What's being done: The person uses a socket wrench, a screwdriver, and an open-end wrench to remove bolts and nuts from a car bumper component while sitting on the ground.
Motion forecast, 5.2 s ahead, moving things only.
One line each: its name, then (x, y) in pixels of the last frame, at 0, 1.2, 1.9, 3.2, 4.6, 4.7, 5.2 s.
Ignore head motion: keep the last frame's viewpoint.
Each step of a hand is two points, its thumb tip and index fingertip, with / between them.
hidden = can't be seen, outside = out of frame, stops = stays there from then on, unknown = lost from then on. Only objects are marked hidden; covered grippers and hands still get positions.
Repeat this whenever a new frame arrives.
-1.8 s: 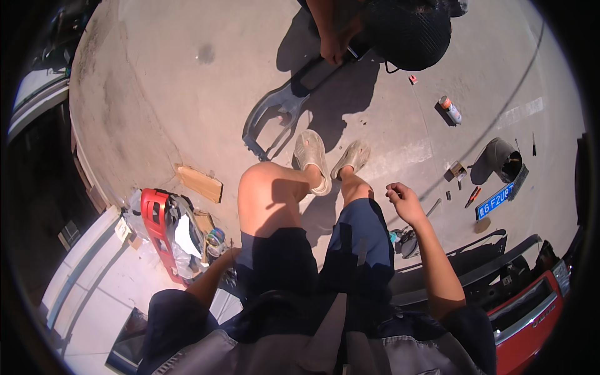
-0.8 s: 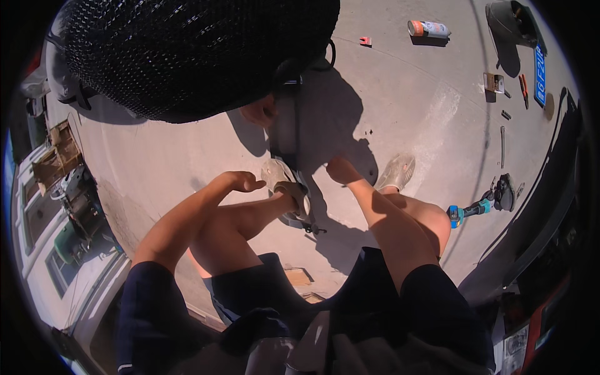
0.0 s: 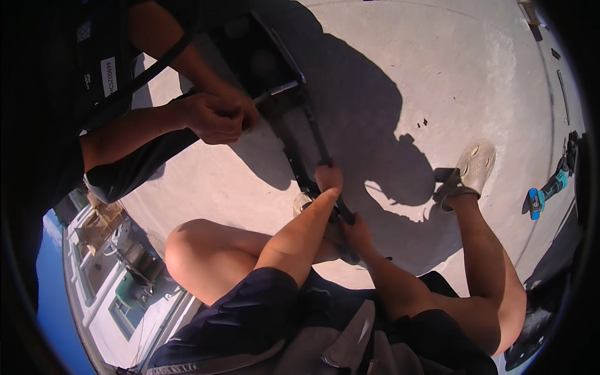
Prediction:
black metal bumper beam: (277, 89) (280, 92) (273, 87) (266, 81) stops
right hand: (341, 218)/(350, 220) (352, 224)/(353, 220) (350, 225)/(352, 218) (270, 55)/(285, 56) (280, 54)/(288, 46) stops

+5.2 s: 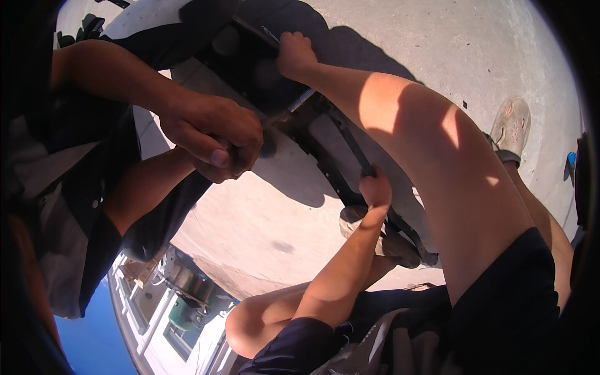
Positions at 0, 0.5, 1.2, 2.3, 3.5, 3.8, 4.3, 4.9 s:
black metal bumper beam: (277, 96) (278, 93) (286, 88) (277, 98) (287, 88) (287, 83) (283, 90) (283, 90)
silver open-end wrench: (270, 36) (253, 28) hidden hidden (327, 94) (329, 86) (326, 87) (322, 89)
left hand: (378, 164)/(375, 169) (377, 166)/(373, 173) (360, 150)/(352, 153) (307, 220)/(312, 208) (344, 163)/(344, 170) (372, 152)/(386, 169) (310, 69)/(320, 57) (327, 87)/(342, 80)
right hand: (281, 57)/(285, 43) (263, 20)/(266, 41) (276, 15)/(286, 30) (275, 41)/(285, 71) (332, 115)/(329, 126) (337, 98)/(336, 103) (320, 94)/(326, 104) (342, 102)/(349, 108)

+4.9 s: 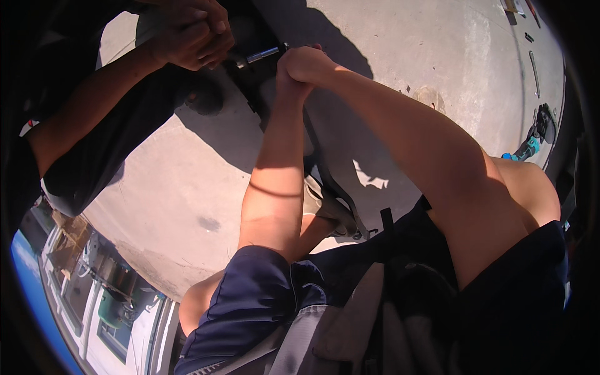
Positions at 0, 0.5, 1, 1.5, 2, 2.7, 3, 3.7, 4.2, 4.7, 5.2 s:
left hand: (290, 50)/(305, 46) (300, 57)/(306, 61) (297, 60)/(295, 74) (300, 75)/(296, 76) (296, 62)/(291, 73) (294, 70)/(290, 76) (294, 74)/(292, 78) (300, 68)/(292, 79) (304, 99)/(317, 111) (306, 58)/(314, 74) (319, 58)/(306, 72)
right hand: (300, 65)/(304, 73) (296, 74)/(299, 76) (286, 82)/(291, 83) (293, 89)/(295, 89) (290, 85)/(294, 88) (290, 90)/(293, 92) (292, 91)/(294, 93) (293, 92)/(296, 97) (300, 61)/(292, 86) (291, 65)/(291, 78) (283, 86)/(285, 82)

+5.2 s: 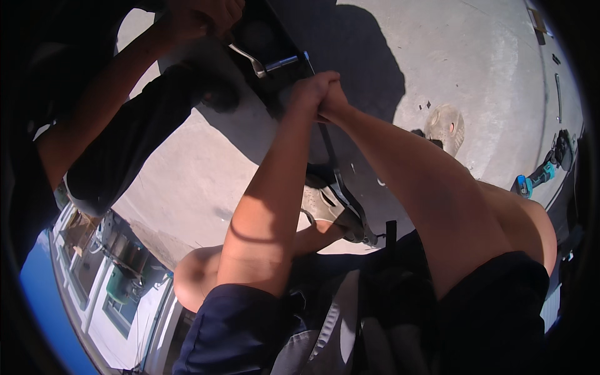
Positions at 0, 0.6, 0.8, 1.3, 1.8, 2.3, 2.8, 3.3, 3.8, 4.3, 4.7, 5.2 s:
left hand: (336, 74)/(324, 84) (331, 82)/(310, 92) (335, 84)/(298, 92) (322, 81)/(296, 87) (331, 96)/(302, 109) (339, 95)/(309, 102) (333, 98)/(303, 106) (338, 100)/(304, 107) (335, 98)/(305, 104) (333, 98)/(304, 104) (330, 97)/(309, 100) (334, 97)/(305, 104)
right hand: (300, 93)/(303, 89) (299, 102)/(306, 93) (307, 104)/(312, 96) (309, 90)/(314, 97) (295, 107)/(306, 97) (306, 106)/(308, 99) (301, 106)/(304, 95) (308, 99)/(308, 96) (307, 95)/(308, 97) (303, 102)/(306, 97) stops

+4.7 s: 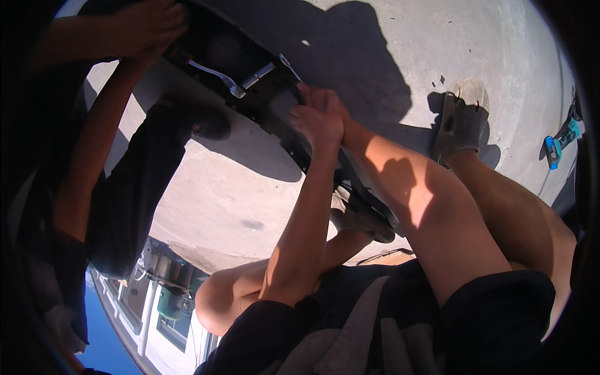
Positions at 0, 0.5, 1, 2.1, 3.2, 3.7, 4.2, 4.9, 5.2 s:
right hand: (303, 106)/(303, 103) (300, 103)/(303, 97) (300, 109)/(305, 102) (310, 95)/(303, 93) (307, 97)/(302, 92) (295, 112)/(299, 94) (303, 104)/(302, 96) (303, 107)/(303, 93) (307, 98)/(305, 88)

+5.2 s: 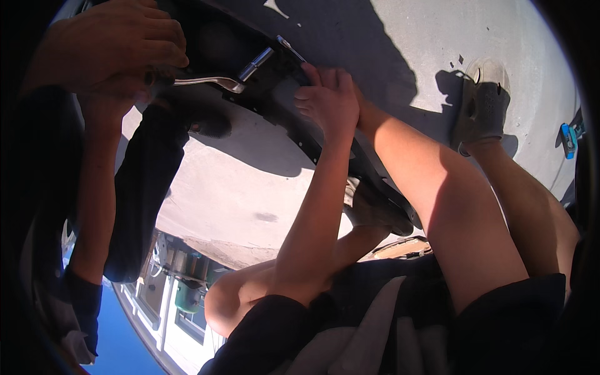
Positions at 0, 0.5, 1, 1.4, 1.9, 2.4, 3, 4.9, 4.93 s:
silver open-end wrench: (293, 53) (289, 59) (289, 60) (276, 53) (294, 50) (287, 57) hidden (291, 56) (295, 61)
left hand: (345, 80)/(311, 96) (340, 80)/(307, 97) (327, 75)/(306, 88) (308, 56)/(310, 64) (331, 60)/(325, 70) (325, 74)/(317, 78) (330, 70)/(320, 74) (324, 76)/(294, 87) (327, 71)/(297, 82)
right hand: (311, 89)/(308, 78) (307, 93)/(304, 85) (298, 95)/(303, 96) (293, 92)/(289, 87) (304, 89)/(292, 76) (299, 92)/(295, 82) (306, 103)/(305, 96) (308, 107)/(309, 95) (309, 100)/(310, 90)

